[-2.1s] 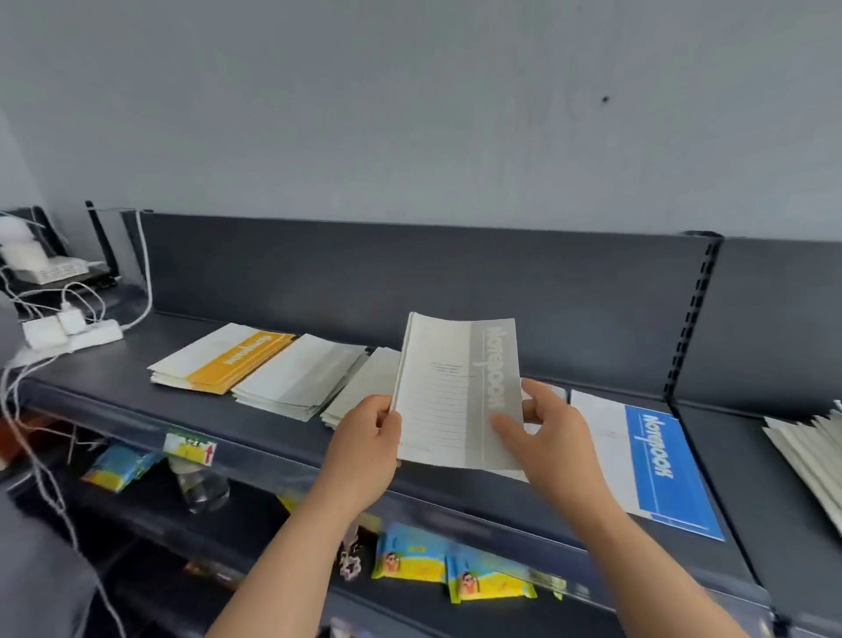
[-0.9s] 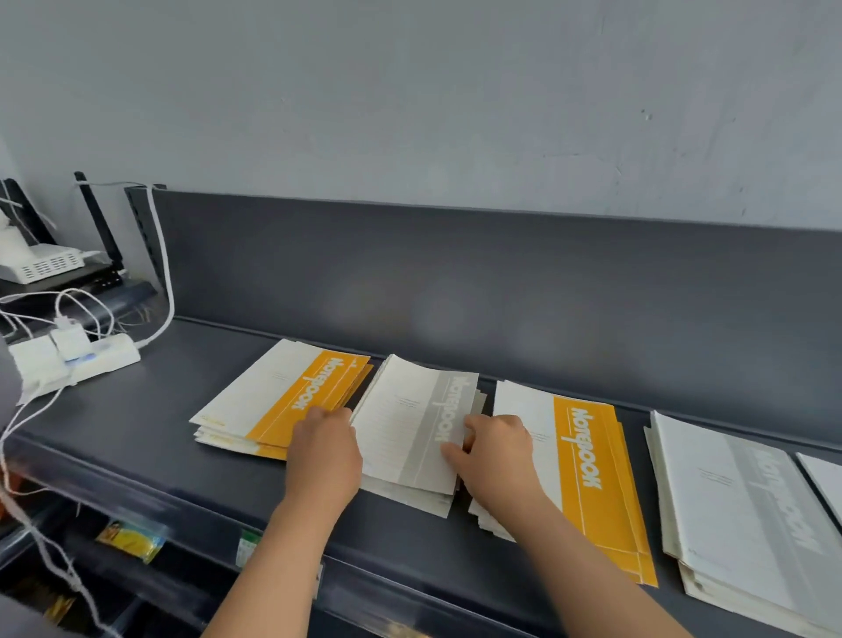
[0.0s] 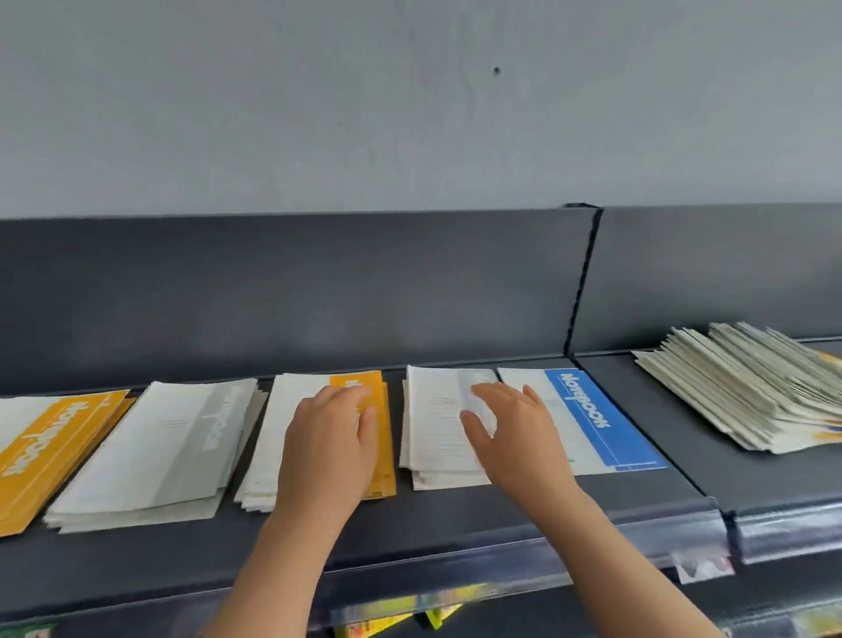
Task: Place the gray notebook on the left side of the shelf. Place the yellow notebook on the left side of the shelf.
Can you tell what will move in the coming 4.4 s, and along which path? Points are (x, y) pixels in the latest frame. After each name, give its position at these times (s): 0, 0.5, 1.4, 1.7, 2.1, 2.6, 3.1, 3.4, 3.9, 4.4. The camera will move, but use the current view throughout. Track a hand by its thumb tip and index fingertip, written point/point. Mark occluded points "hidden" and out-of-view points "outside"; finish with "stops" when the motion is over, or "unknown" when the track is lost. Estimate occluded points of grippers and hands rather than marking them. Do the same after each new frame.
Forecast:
yellow and white notebooks: hidden outside outside outside outside outside outside outside (618, 381) (459, 405)
left hand: (365, 399)/(371, 394) (648, 403)/(638, 392) (825, 346)/(841, 351) (833, 346)/(822, 361) (802, 350)/(802, 360) (804, 358)/(799, 351) (798, 359)/(791, 336) (724, 373)/(715, 347) (524, 421)/(521, 381) (384, 448)/(392, 416)
right hand: (465, 402)/(469, 375) (758, 419)/(744, 396) outside outside outside outside outside (803, 368)/(831, 345) (602, 398)/(588, 368) (467, 419)/(467, 384)

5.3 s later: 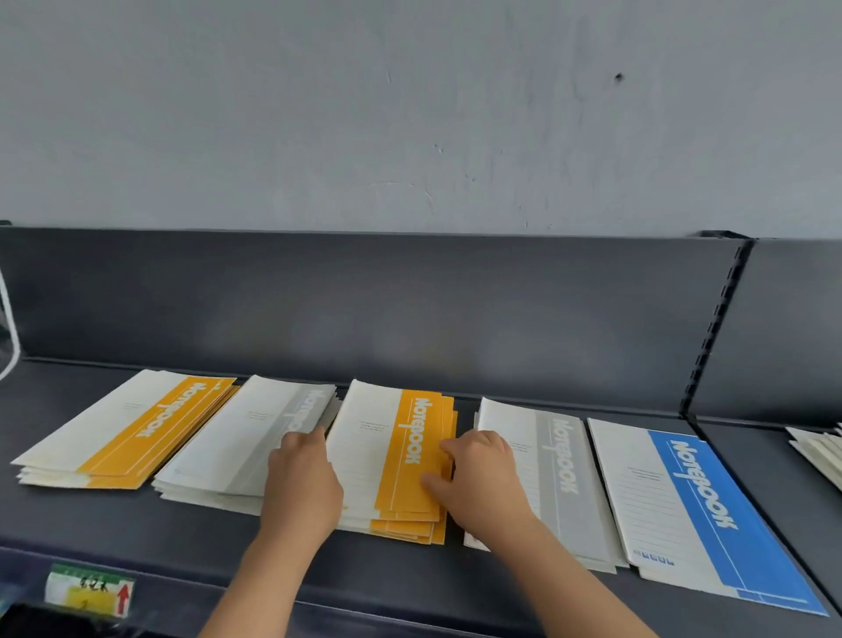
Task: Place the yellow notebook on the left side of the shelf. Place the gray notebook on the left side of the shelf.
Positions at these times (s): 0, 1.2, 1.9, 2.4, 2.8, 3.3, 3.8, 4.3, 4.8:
yellow and white notebooks: (387, 451) (363, 429) stops
gray and white notebooks: outside outside outside outside outside outside (573, 464) (514, 469) (514, 456)
left hand: (328, 456)/(322, 423) outside outside outside outside outside (568, 496)/(574, 459) (487, 475)/(463, 447) (491, 464)/(467, 428)
right hand: (425, 462)/(442, 468) outside outside outside outside outside (673, 508)/(670, 469) (570, 498)/(580, 492) (583, 490)/(582, 457)

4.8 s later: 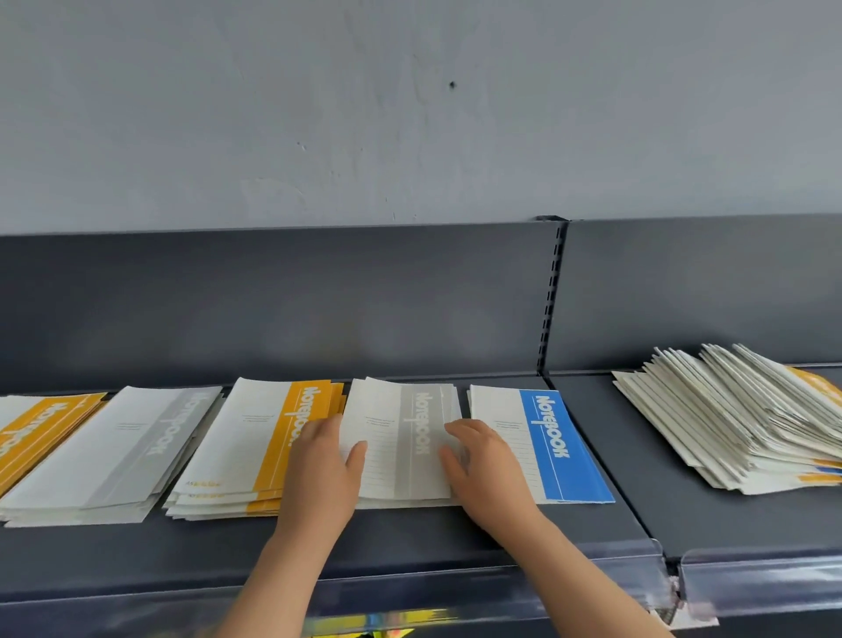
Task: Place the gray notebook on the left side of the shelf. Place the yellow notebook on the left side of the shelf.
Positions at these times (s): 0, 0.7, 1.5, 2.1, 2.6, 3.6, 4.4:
yellow and white notebooks: (805, 381) (805, 381) (732, 392) (725, 399) (694, 379) (363, 429) (291, 431)
left hand: (363, 432)/(342, 404) (673, 396)/(672, 384) (784, 391)/(797, 404) (767, 391)/(757, 385) (754, 396)/(786, 372) (313, 471)/(323, 442) (215, 448)/(215, 435)
right hand: (441, 441)/(445, 415) (787, 401)/(770, 387) outside outside outside/(831, 386) (418, 445)/(421, 408) (321, 428)/(327, 432)

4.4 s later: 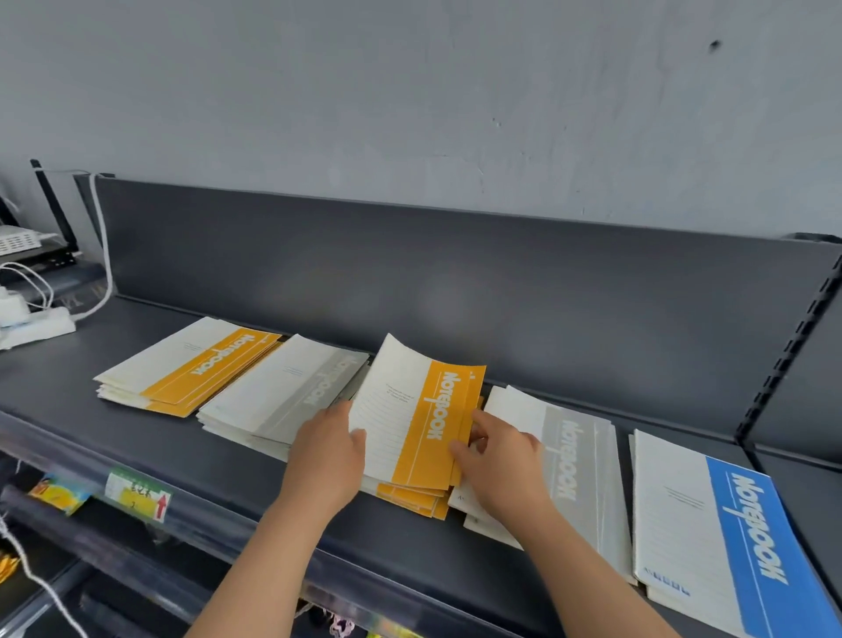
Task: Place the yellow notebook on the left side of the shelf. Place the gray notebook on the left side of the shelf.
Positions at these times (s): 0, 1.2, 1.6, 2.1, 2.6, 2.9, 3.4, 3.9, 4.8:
gray and white notebooks: outside outside outside outside outside outside outside outside (507, 494)
left hand: (358, 418)/(360, 404) (613, 434)/(612, 412) outside outside outside outside outside outside (444, 506)/(456, 493)
right hand: (458, 430)/(462, 436) (769, 506)/(770, 469) outside outside outside outside outside outside (569, 516)/(568, 462)

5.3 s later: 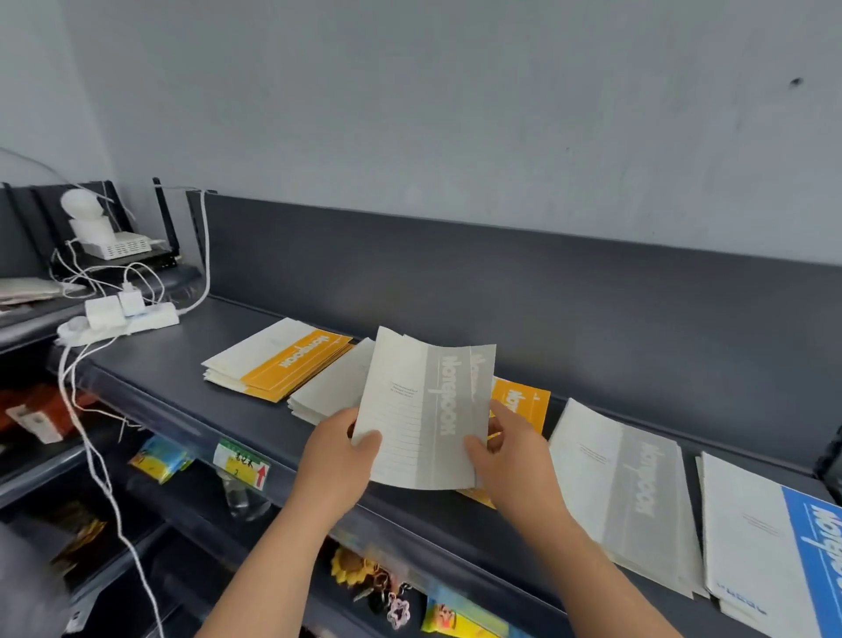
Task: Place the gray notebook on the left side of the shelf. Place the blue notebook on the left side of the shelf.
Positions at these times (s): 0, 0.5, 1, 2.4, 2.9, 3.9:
gray and white notebooks: (425, 412) (372, 361) (361, 379) (387, 380) stops
left hand: (377, 425)/(391, 412) (326, 366)/(337, 358) (325, 373)/(324, 359) (818, 517)/(791, 474) outside outside
right hand: (469, 431)/(472, 398) (400, 382)/(409, 365) (386, 395)/(397, 387) outside outside outside

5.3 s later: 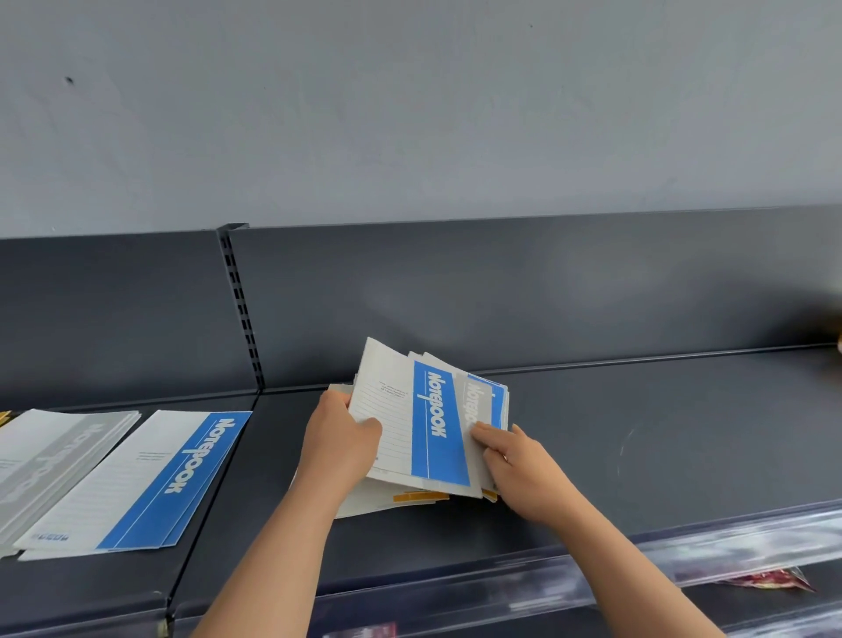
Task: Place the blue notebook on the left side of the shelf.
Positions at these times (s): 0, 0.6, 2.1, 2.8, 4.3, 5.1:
blue and white notebook: (414, 418) (403, 430) outside (57, 444) (131, 474) (131, 474)
gray and white notebook: (474, 421) (460, 457) (162, 448) (59, 466) stops
blue and white notebooks: (492, 399) (492, 399) (492, 399) (492, 399) (440, 413) (410, 416)
left hand: (364, 416)/(363, 408) (350, 429)/(362, 419) outside (19, 446)/(34, 425) (379, 405)/(364, 423) (349, 409)/(357, 411)
right hand: (484, 436)/(462, 429) (477, 433)/(452, 433) (16, 480)/(21, 492) (122, 448)/(116, 449) (447, 442)/(440, 419) (460, 429)/(445, 429)

